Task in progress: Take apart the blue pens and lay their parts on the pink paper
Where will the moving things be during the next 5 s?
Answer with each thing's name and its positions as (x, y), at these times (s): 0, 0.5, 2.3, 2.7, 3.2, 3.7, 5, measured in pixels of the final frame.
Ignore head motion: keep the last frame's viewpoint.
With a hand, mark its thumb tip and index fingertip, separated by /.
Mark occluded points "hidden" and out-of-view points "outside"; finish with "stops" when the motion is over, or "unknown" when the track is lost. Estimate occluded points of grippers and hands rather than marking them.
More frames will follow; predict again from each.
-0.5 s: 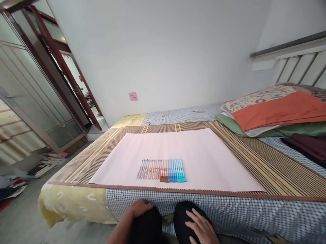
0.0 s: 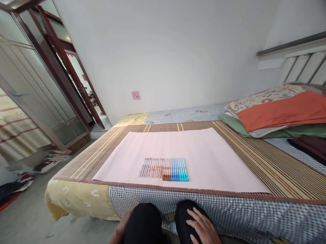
turquoise pen upper barrel: (187, 175) (187, 175) (187, 175) (187, 175) (188, 177) (198, 176) (185, 140)
pale blue pen lower barrel: (185, 163) (185, 163) (185, 163) (185, 163) (185, 165) (188, 165) (178, 147)
right hand: (194, 233)/(186, 222) (192, 234)/(182, 225) (187, 208)/(187, 213) (191, 181)/(187, 177) (189, 181)/(189, 182) (201, 179)/(198, 175) (186, 137)/(183, 139)

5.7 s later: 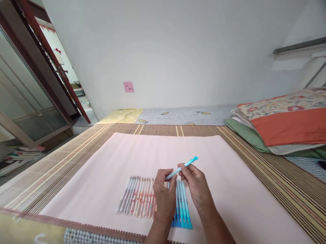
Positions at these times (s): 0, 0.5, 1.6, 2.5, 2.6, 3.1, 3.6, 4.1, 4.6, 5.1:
turquoise pen upper barrel: (189, 163) (188, 164) (189, 166) (191, 164) (194, 165) (194, 168) (169, 181) (172, 200) (176, 203) (175, 202)
pale blue pen lower barrel: (173, 174) (174, 175) (171, 175) (171, 177) (171, 177) (168, 171) (159, 166) (164, 169) (173, 175) (169, 173)
white pen refill: hidden hidden hidden (180, 170) (181, 169) (174, 164) (163, 158) (168, 161) (183, 167) (188, 165)
left hand: (174, 174)/(174, 172) (169, 171)/(176, 181) (174, 175)/(173, 176) (172, 174)/(171, 182) (172, 174)/(170, 182) (165, 171)/(170, 174) (157, 169)/(159, 170) (162, 172)/(166, 174) (170, 177)/(169, 182) (167, 176)/(168, 178)
right hand: (180, 164)/(178, 166) (181, 165)/(177, 167) (181, 166)/(178, 167) (184, 165)/(185, 163) (185, 165)/(187, 164) (187, 166)/(188, 164) (164, 180)/(168, 183) (175, 170)/(174, 169) (183, 166)/(183, 167) (194, 163)/(193, 163)

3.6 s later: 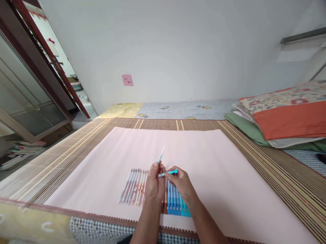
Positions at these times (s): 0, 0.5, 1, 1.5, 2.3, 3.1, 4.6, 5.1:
turquoise pen upper barrel: (170, 173) (172, 191) (177, 194) (176, 192) (175, 191) (173, 192) (170, 187) (167, 182)
pale blue pen lower barrel: (159, 159) (165, 162) (173, 168) (170, 166) (172, 165) (173, 160) (163, 150) (160, 150)
white pen refill: (163, 151) (169, 155) (183, 160) (188, 158) (175, 169) (174, 170) (168, 164) (162, 164)
left hand: (157, 162)/(159, 163) (163, 165)/(166, 166) (171, 170)/(170, 174) (167, 168)/(169, 171) (169, 168)/(171, 167) (170, 166)/(171, 168) (164, 165)/(166, 165) (160, 161)/(159, 163)
right hand: (164, 172)/(168, 175) (176, 163)/(175, 162) (184, 158)/(183, 160) (194, 155)/(194, 156) (177, 169)/(174, 168) (178, 159)/(178, 158) (168, 150)/(167, 150) (173, 166)/(171, 168)

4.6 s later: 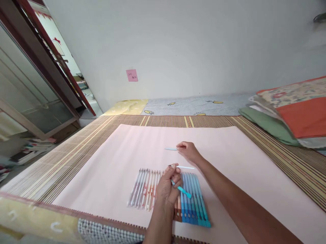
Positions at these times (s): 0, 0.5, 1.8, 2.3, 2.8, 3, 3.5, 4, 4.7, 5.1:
turquoise pen upper barrel: (183, 191) (179, 185) (181, 187) (172, 180) (172, 171) (175, 155) (172, 151) stops
white pen refill: (182, 167) (175, 165) (169, 149) (166, 149) stops
left hand: (176, 166)/(177, 165) (170, 161)/(169, 164) (174, 163)/(174, 164) (162, 162)/(163, 161) (155, 159)/(160, 157) (153, 159)/(155, 157) (157, 160)/(159, 158) (158, 160)/(161, 158) stops
right hand: (178, 148)/(176, 149) (185, 167)/(183, 169) (177, 151)/(175, 152) (178, 176)/(177, 177) (180, 173)/(178, 174) (180, 156)/(178, 157) (176, 152)/(175, 153) (176, 151)/(173, 149) (172, 151)/(172, 148) (173, 150)/(172, 150)

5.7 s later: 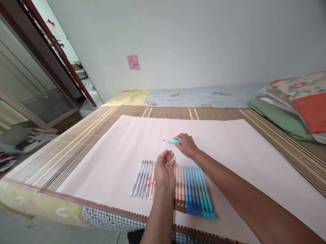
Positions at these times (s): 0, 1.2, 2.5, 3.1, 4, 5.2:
turquoise pen upper barrel: (210, 205) (210, 205) (210, 205) (210, 205) (223, 206) (214, 147)
pale blue pen lower barrel: (203, 180) (203, 180) (203, 180) (203, 180) (218, 182) (192, 156)
left hand: (165, 153)/(167, 151) (165, 154)/(168, 152) (157, 151)/(157, 150) (153, 153)/(153, 151) (161, 152)/(161, 150) (191, 158)/(186, 153)
right hand: (175, 143)/(173, 140) (173, 142)/(171, 140) (192, 152)/(189, 152) (209, 193)/(204, 178) (217, 190)/(217, 189) (199, 150)/(194, 149)

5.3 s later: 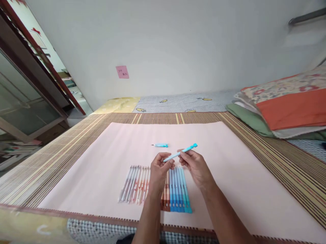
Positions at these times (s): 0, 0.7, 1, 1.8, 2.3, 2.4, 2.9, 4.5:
turquoise pen upper barrel: (188, 149) (190, 150) (189, 151) (188, 151) (192, 152) (192, 151) (184, 153) (149, 167)
pale blue pen lower barrel: (170, 158) (174, 158) (173, 159) (165, 159) (166, 157) (166, 157) (159, 153) hidden
left hand: (175, 159)/(171, 155) (170, 155)/(175, 161) (167, 154)/(173, 165) (171, 158)/(170, 161) (165, 155)/(167, 159) (165, 155)/(166, 159) (157, 154)/(160, 156) unknown
right hand: (180, 152)/(177, 151) (180, 151)/(179, 154) (179, 151)/(179, 155) (179, 151)/(177, 155) (183, 150)/(183, 150) (184, 150)/(184, 149) (184, 150)/(181, 151) (153, 167)/(148, 169)

